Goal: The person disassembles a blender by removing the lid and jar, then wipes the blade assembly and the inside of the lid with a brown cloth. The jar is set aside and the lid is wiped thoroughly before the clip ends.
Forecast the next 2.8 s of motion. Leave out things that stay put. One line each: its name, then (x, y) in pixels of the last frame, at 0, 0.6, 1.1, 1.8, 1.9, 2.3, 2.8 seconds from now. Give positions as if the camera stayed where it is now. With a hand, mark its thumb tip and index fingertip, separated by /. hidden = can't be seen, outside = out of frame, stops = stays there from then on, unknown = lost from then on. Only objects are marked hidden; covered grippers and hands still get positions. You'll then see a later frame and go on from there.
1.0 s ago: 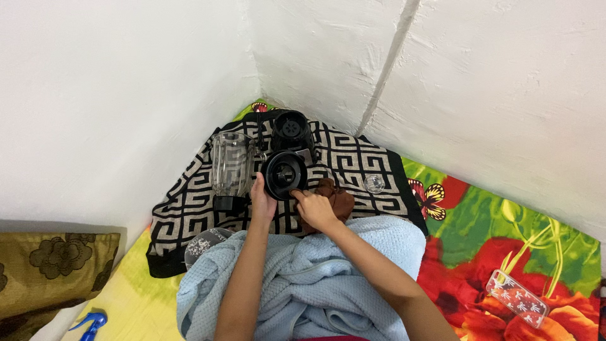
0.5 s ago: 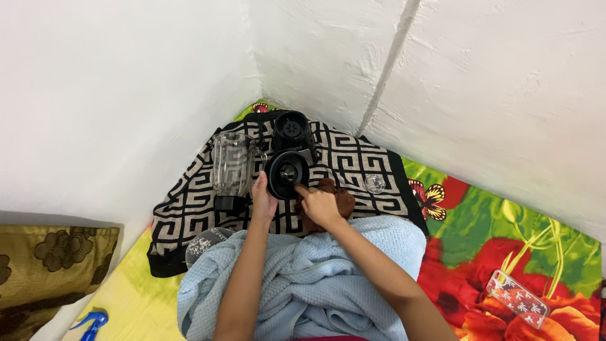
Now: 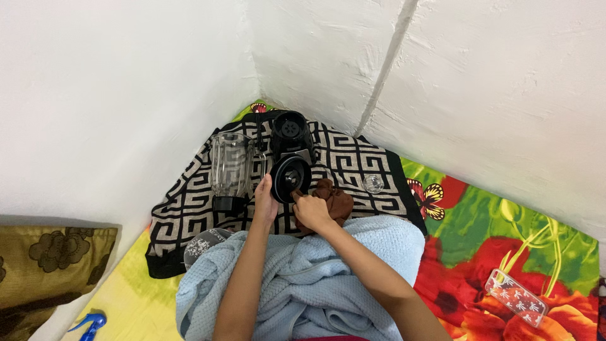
brown cloth: (329, 201) (325, 203) (318, 209) (307, 202) (306, 203) (308, 206) (309, 209)
right hand: (295, 205)/(295, 197) (292, 202)/(282, 192) (288, 192)/(283, 180) (304, 175)/(302, 164) (306, 179)/(304, 169) (309, 180)/(305, 167) (308, 191)/(304, 176)

